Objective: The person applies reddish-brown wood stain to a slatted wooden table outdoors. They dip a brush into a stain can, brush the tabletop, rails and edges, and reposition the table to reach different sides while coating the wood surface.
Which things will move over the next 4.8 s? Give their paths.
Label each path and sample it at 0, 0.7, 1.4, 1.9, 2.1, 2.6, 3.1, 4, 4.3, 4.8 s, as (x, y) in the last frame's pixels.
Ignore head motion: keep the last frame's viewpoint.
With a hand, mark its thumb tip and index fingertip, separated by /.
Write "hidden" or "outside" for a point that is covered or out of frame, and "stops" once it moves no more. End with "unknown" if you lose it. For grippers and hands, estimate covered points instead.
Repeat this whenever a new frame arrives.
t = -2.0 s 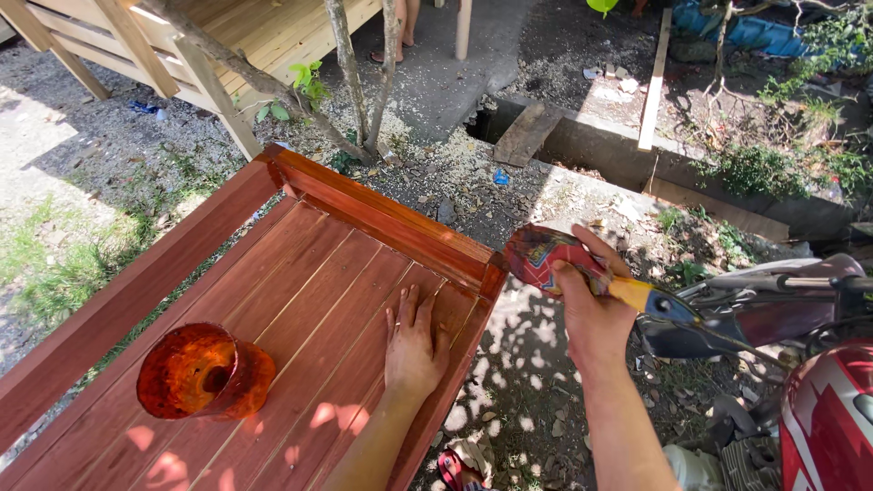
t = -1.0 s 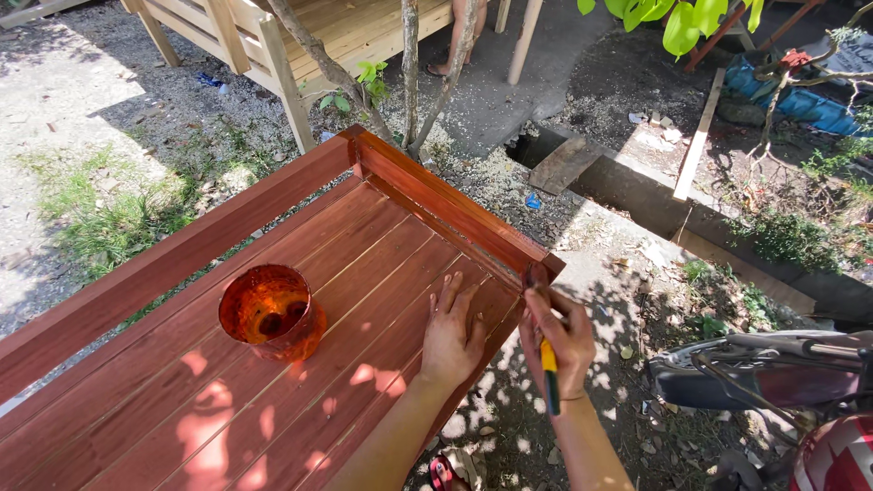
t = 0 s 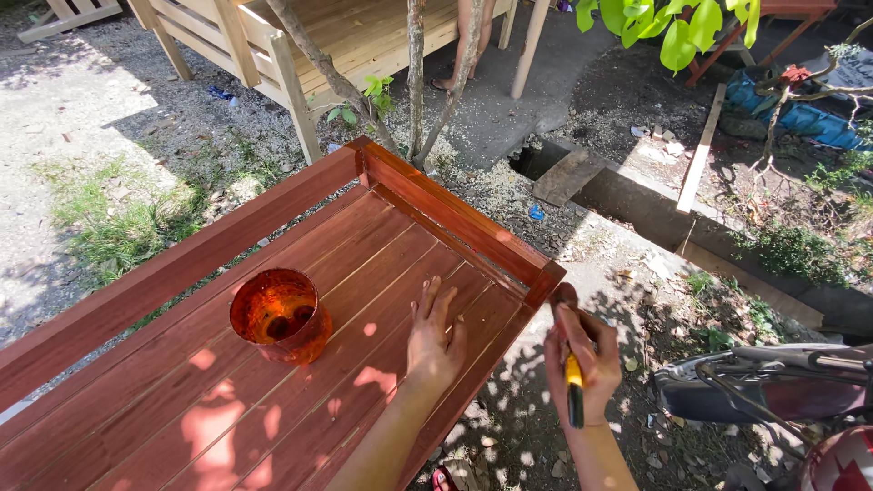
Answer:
yellow-handled paintbrush wrapped in cloth: (570, 355) (488, 307) (361, 191) (302, 239) (285, 278) (192, 347) (146, 379) (166, 280) (35, 269) outside
plastic cup of red wood stain: (280, 315) (280, 315) (280, 315) (269, 300) (264, 310) (195, 348) (131, 379) (122, 401) (93, 411) (63, 436)
left hand: (455, 321)/(452, 288) (444, 336)/(438, 298) (318, 364)/(294, 338) (313, 312)/(240, 293) (305, 321)/(235, 307) (214, 358)/(129, 357) (159, 379)/(50, 394) (184, 404)/(75, 414) (152, 421)/(25, 443) (132, 441)/(34, 434)
right hand: (551, 326)/(558, 305) (479, 296)/(474, 271) (341, 185)/(335, 162) (288, 251)/(263, 227) (279, 297)/(266, 276) (188, 372)/(172, 343) (155, 396)/(123, 381) (188, 255)/(167, 261) (35, 245)/(20, 262) outside

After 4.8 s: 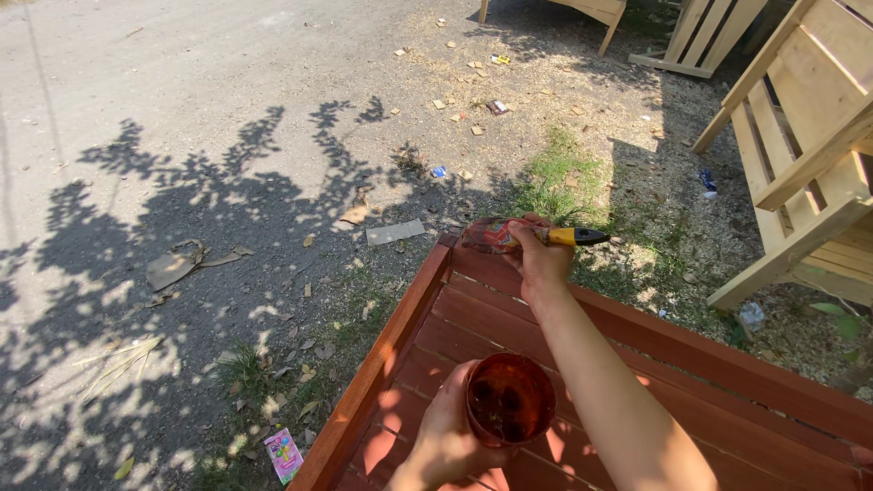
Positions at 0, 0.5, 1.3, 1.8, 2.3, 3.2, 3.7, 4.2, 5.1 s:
yellow-handled paintbrush wrapped in cloth: (535, 236) (526, 237) (513, 222) (518, 226) (654, 300) (695, 350) outside outside (679, 324)
left hand: (516, 447)/(491, 365) (457, 362)/(452, 328) (451, 319)/(443, 303) (455, 313)/(449, 295) (493, 322)/(484, 300) (612, 391)/(602, 352) (672, 421)/(662, 385) (667, 432)/(664, 405) (573, 390)/(564, 347)
right hand: (511, 226)/(524, 217) (503, 227)/(516, 216) (489, 219)/(499, 205) (497, 228)/(507, 213) (629, 295)/(643, 277) (680, 340)/(692, 322) outside outside (666, 317)/(675, 300)

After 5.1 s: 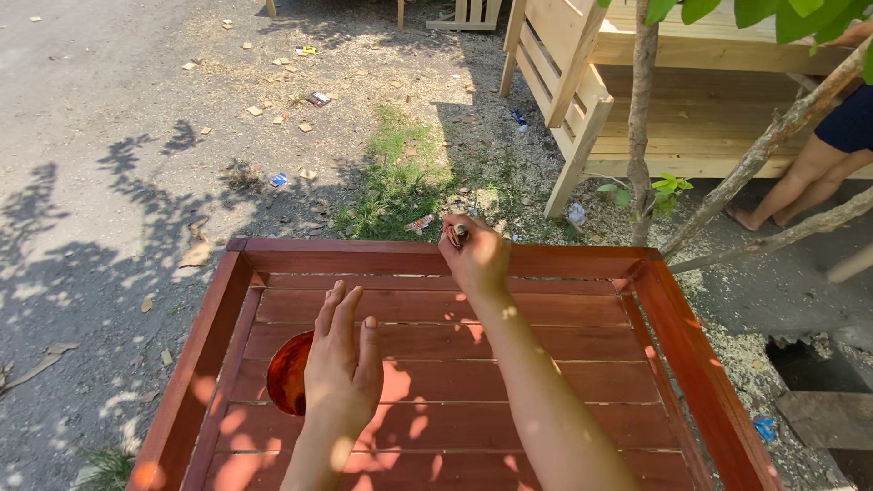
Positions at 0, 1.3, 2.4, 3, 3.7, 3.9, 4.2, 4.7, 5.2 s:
yellow-handled paintbrush wrapped in cloth: (457, 235) (419, 220) (667, 229) (462, 242) (364, 345) (363, 362) (376, 367) (384, 374) (397, 376)
plastic cup of red wood stain: (292, 374) (292, 374) (292, 374) (292, 374) (320, 370) (338, 373) (352, 373) (366, 367) (371, 362)
left hand: (368, 321)/(357, 289) (341, 327)/(317, 290) (467, 334)/(452, 295) (370, 355)/(301, 294) (365, 406)/(314, 349) (354, 386)/(311, 343) (362, 381)/(327, 340) (359, 365)/(342, 340) (383, 374)/(335, 332)
right hand: (446, 233)/(447, 217) (401, 222)/(408, 207) (656, 230)/(663, 221) (433, 244)/(443, 227) (347, 350)/(344, 329) (346, 372)/(346, 347) (357, 382)/(360, 354) (372, 394)/(369, 365) (381, 392)/(378, 363)

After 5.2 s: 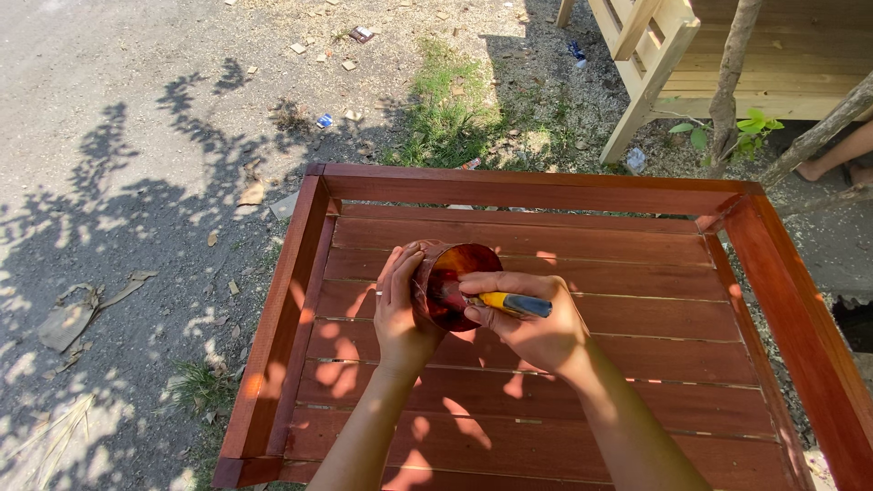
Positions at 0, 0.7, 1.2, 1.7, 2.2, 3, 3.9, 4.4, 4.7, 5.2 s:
yellow-handled paintbrush wrapped in cloth: (486, 299) (582, 292) (711, 330) (706, 273) (652, 263) (742, 261) (707, 258) (691, 269) (711, 265) (673, 251)
plastic cup of red wood stain: (457, 285) (463, 284) (555, 289) (576, 289) (556, 281) (566, 288) (559, 286) (565, 286) (569, 283) (518, 284)
left hand: (462, 300)/(419, 255) (484, 327)/(440, 261) (549, 336)/(521, 261) (536, 280)/(542, 266) (522, 267)/(519, 260) (538, 271)/(535, 259) (520, 285)/(525, 270) (572, 331)/(546, 271) (566, 302)/(538, 268) (532, 325)/(496, 269)
right hand: (469, 313)/(465, 286) (577, 292)/(584, 265) (709, 323)/(743, 285) (702, 249)/(727, 251) (645, 249)/(687, 231) (725, 241)/(770, 229) (694, 248)/(734, 233) (681, 252)/(716, 230) (698, 252)/(731, 237) (659, 237)/(697, 224)

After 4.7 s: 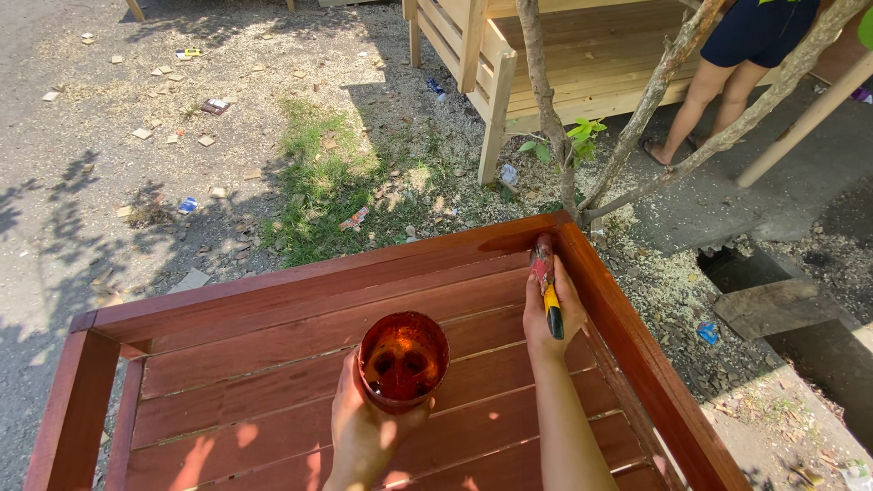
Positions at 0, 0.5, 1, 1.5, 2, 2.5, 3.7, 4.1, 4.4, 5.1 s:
yellow-handled paintbrush wrapped in cloth: (547, 285) (507, 284) (361, 322) (562, 270) (458, 307) (471, 279) (494, 274) (261, 301) (377, 285) (171, 329)
plastic cup of red wood stain: (401, 360) (361, 370) (276, 407) (297, 406) (239, 427) (262, 420) (241, 428) (183, 465) (196, 453) (153, 472)
left hand: (402, 383)/(377, 345) (390, 407)/(339, 356) (322, 433)/(253, 394) (340, 440)/(273, 391) (309, 477)/(248, 405) outside/(317, 430) (303, 457)/(237, 404) (233, 478)/(143, 450) (241, 482)/(169, 447) outside/(116, 466)
right hand: (533, 276)/(555, 255) (492, 274)/(518, 254) (341, 321)/(352, 287) (547, 258)/(574, 246) (440, 302)/(455, 280) (455, 271)/(480, 253) (486, 257)/(494, 257) (232, 295)/(247, 262) (359, 282)/(367, 248) (157, 333)/(137, 296)

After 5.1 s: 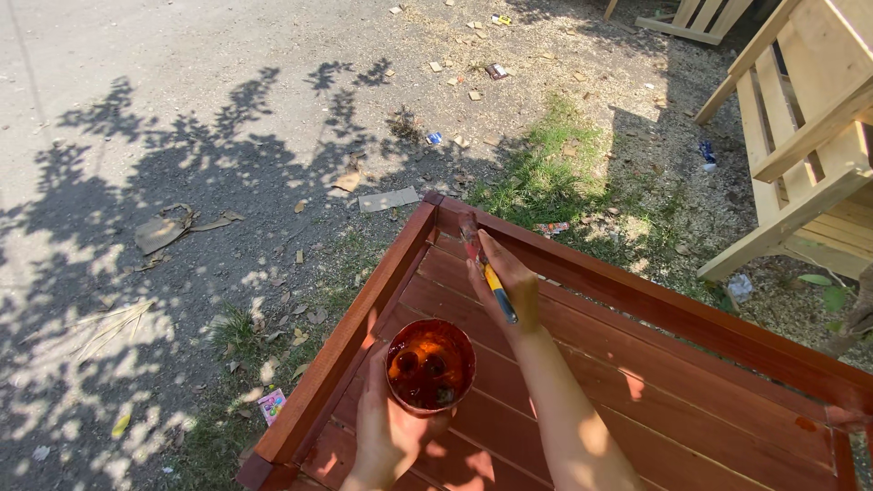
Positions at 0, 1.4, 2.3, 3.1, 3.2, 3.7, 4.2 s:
yellow-handled paintbrush wrapped in cloth: (484, 267) (464, 271) (577, 339) (581, 338) (639, 374) (504, 292) (533, 320)
plastic cup of red wood stain: (430, 367) (425, 350) stops
left hand: (439, 402)/(407, 341) (442, 378)/(404, 325) (454, 391)/(407, 331) (419, 361)/(400, 326) (457, 397)/(393, 316) (450, 387)/(422, 339) (455, 388)/(408, 329)
right hand: (470, 262)/(484, 229) (453, 263)/(457, 233) (565, 323)/(563, 299) (567, 324)/(572, 301) (618, 349)/(630, 326) (496, 282)/(495, 257) (528, 308)/(524, 281)

